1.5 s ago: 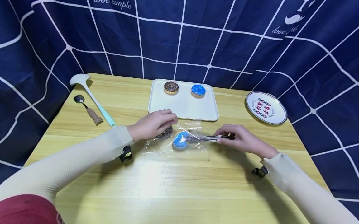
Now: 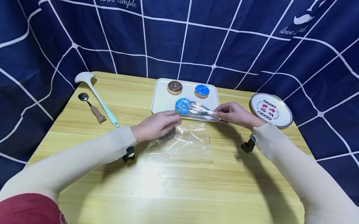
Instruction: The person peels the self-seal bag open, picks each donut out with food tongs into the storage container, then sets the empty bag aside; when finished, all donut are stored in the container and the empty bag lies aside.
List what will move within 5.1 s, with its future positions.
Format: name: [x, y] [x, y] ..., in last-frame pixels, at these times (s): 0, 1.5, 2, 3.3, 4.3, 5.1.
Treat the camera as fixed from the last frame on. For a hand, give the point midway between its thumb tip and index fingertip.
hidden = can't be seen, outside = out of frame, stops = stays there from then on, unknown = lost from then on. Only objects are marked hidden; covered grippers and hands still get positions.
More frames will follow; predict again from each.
metal food tongs: [208, 112] [201, 108] [221, 112] [209, 133] [195, 132] [197, 131]
blue frosted donut: [183, 106] [175, 104] stops
right hand: [220, 115] [212, 111] [234, 115] [224, 136] [207, 135] [213, 136]

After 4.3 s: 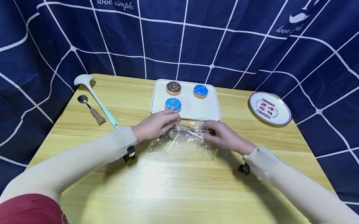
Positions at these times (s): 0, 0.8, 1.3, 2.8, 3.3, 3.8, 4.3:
metal food tongs: [194, 131] [196, 131] [211, 130] [225, 112] [225, 112] [240, 108] [239, 112]
chocolate sprinkled donut: [167, 134] [171, 132] [187, 130] [201, 106] stops
clear self-seal plastic bag: [181, 139] [178, 137] [176, 135] [173, 145] stops
left hand: [184, 124] [182, 123] [178, 120] [177, 138] [175, 146] [174, 146] [171, 142]
right hand: [206, 134] [211, 135] [228, 135] [237, 115] [237, 115] [253, 115] [253, 118]

